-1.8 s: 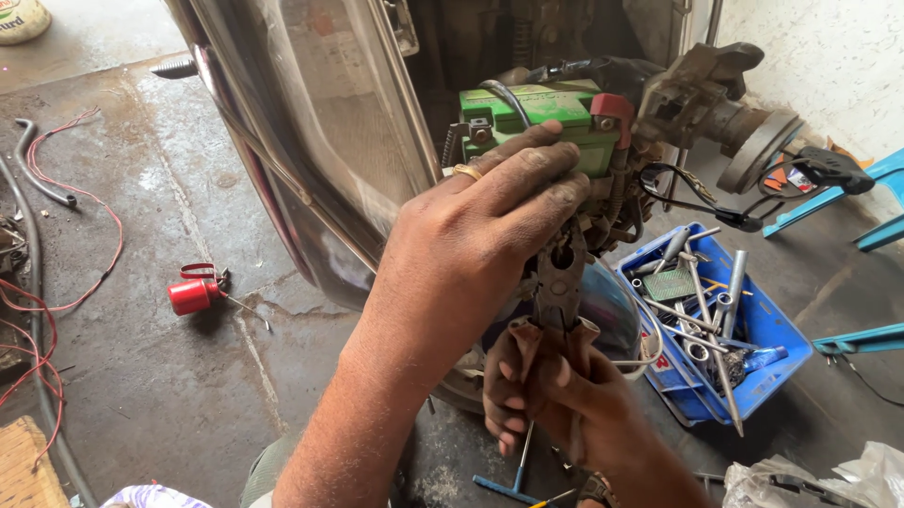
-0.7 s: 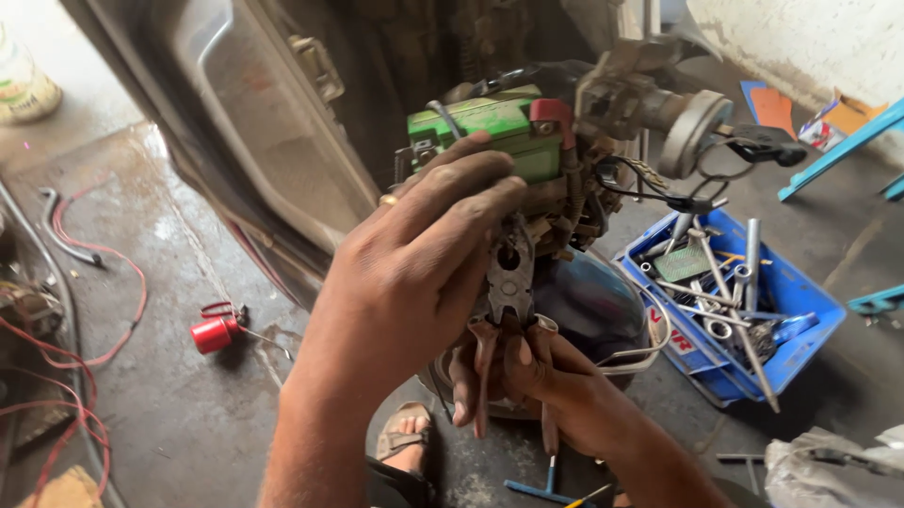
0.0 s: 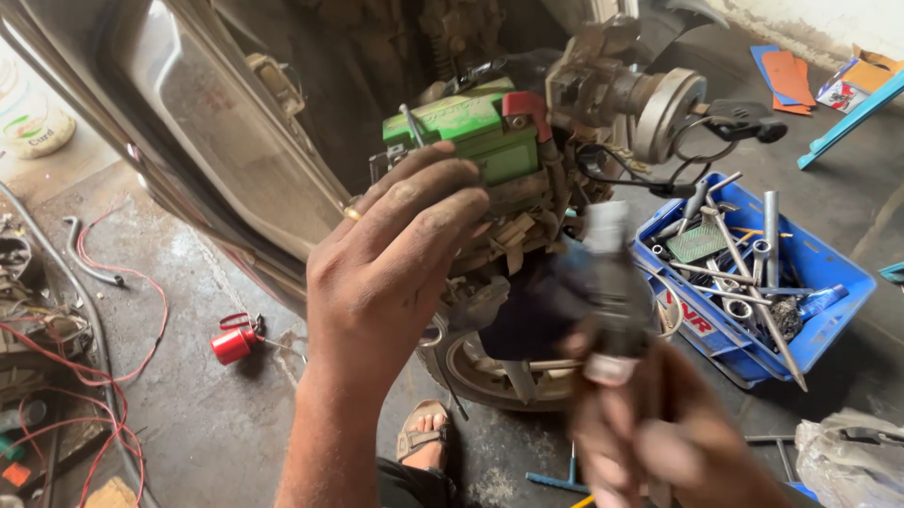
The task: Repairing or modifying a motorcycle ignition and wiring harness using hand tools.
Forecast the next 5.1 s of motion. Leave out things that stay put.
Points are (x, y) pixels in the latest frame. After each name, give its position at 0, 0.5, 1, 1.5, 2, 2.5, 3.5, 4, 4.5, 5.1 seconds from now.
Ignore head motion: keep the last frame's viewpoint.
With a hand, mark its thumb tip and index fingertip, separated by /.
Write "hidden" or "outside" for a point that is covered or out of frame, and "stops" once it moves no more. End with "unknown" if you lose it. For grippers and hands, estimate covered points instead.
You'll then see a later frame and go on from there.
pliers with worn red handles: (613, 332) (564, 366) (569, 328) (544, 274) (521, 279) (510, 285) (493, 287) (508, 302) (522, 286) (518, 273)
black sheathed cable: (418, 134) (412, 141) (420, 143) (409, 164) (377, 168) (384, 170) (361, 184) (403, 189) (378, 188) (362, 185)
left hand: (474, 219)/(476, 190) (457, 222)/(468, 208) (468, 235)/(470, 219) (463, 258)/(459, 249) (460, 255)/(429, 250) (444, 258)/(420, 248) (393, 248)/(364, 223) (435, 300)/(417, 273) (428, 292)/(403, 263) (420, 294)/(392, 258)
right hand: (624, 411)/(558, 356) (614, 434)/(523, 408) (551, 357)/(531, 334) (543, 304)/(517, 285) (516, 321)/(496, 281) (510, 324)/(486, 291) (481, 327)/(465, 289) (495, 343)/(481, 289) (514, 329)/(506, 273) (506, 321)/(497, 277)

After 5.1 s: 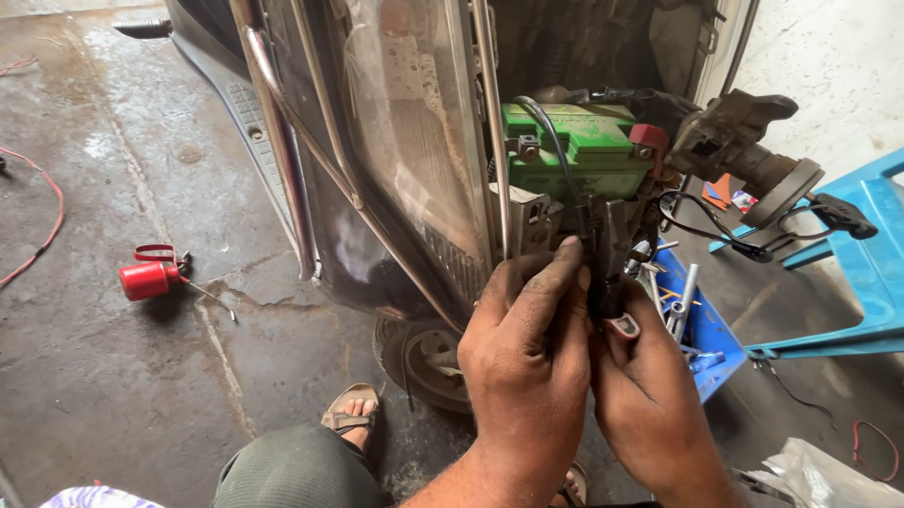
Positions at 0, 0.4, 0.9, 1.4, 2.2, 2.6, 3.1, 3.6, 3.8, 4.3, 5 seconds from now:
pliers with worn red handles: (612, 286) (608, 286) (602, 281) (600, 278) (601, 297) (603, 293) (600, 279) (596, 268) (586, 265) (604, 307) (581, 305)
black sheathed cable: (565, 164) (553, 162) (547, 162) (558, 162) (575, 168) (588, 174) (581, 170) (592, 170) (582, 163) (589, 169) (564, 176)
left hand: (581, 281)/(573, 240) (568, 277)/(560, 231) (559, 274)/(550, 233) (556, 274)/(551, 235) (575, 291)/(584, 244) (576, 287)/(592, 248) (636, 317)/(561, 230) (619, 285)/(578, 234) (621, 286)/(574, 228) (568, 334)/(574, 340) (541, 300)/(603, 373)
right hand: (590, 327)/(583, 284) (596, 329)/(587, 275) (588, 321)/(581, 263) (566, 324)/(566, 278) (566, 327)/(560, 294) (559, 327)/(559, 291) (545, 337)/(553, 299) (542, 353)/(536, 328) (541, 365)/(532, 339) (587, 362)/(561, 375) (591, 348)/(552, 402)

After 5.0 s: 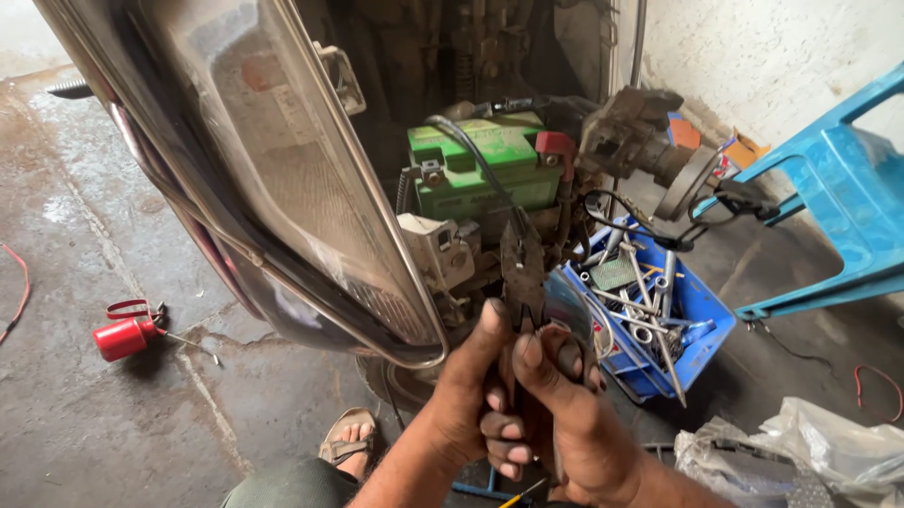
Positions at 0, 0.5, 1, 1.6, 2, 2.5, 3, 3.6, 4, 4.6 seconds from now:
pliers with worn red handles: (524, 296) (570, 276) (570, 273) (577, 267) (574, 343) (656, 290) (645, 271) (647, 223) (646, 224) (658, 244)
black sheathed cable: (487, 172) (502, 169) (497, 167) (474, 168) (470, 166) (447, 162) (462, 162) (471, 168) (474, 167) (480, 167)
left hand: (486, 297)/(559, 357) (543, 287)/(540, 237) (540, 259)/(536, 229) (482, 226)/(526, 223) (490, 215)/(551, 227) (469, 188)/(540, 205) (482, 191)/(545, 203) (499, 201)/(561, 204) (502, 201)/(566, 199) (512, 204)/(559, 201)
right hand: (533, 338)/(509, 396) (548, 330)/(543, 354) (555, 328)/(545, 326) (597, 288)/(619, 240) (577, 318)/(634, 272) (616, 332)/(611, 309) (563, 323)/(561, 301) (548, 262)/(562, 246) (554, 260)/(557, 249) (551, 263)/(563, 277)

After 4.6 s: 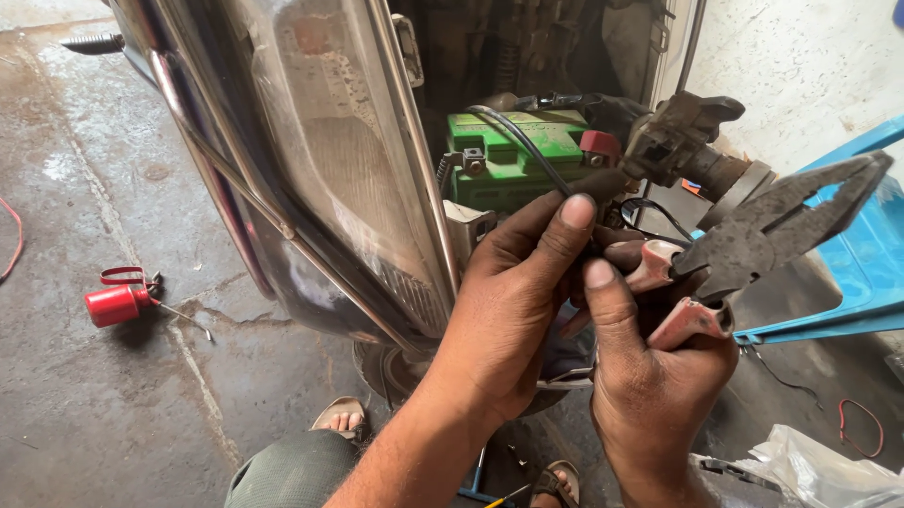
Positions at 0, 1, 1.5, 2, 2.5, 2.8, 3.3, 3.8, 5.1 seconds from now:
pliers with worn red handles: (720, 261) (707, 239) (705, 241) (701, 261) (635, 380) (667, 368) (625, 350) (685, 281) (687, 234)
black sheathed cable: (541, 159) (513, 151) (519, 150) (518, 148) (517, 148) (515, 148) (525, 152) (530, 153) (541, 152)
left hand: (576, 202)/(618, 205) (556, 196)/(592, 204) (560, 196)/(599, 192) (561, 195)/(602, 190) (559, 194)/(588, 185) (558, 194)/(590, 186) (566, 193)/(603, 193) (568, 199)/(611, 189) (550, 194)/(601, 208)
right hand: (599, 270)/(609, 285) (590, 263)/(612, 242) (591, 260)/(608, 245) (633, 291)/(628, 313) (637, 413)/(577, 374) (666, 404)/(624, 386) (647, 387)/(576, 365) (658, 316)/(707, 229) (754, 242)/(692, 154)

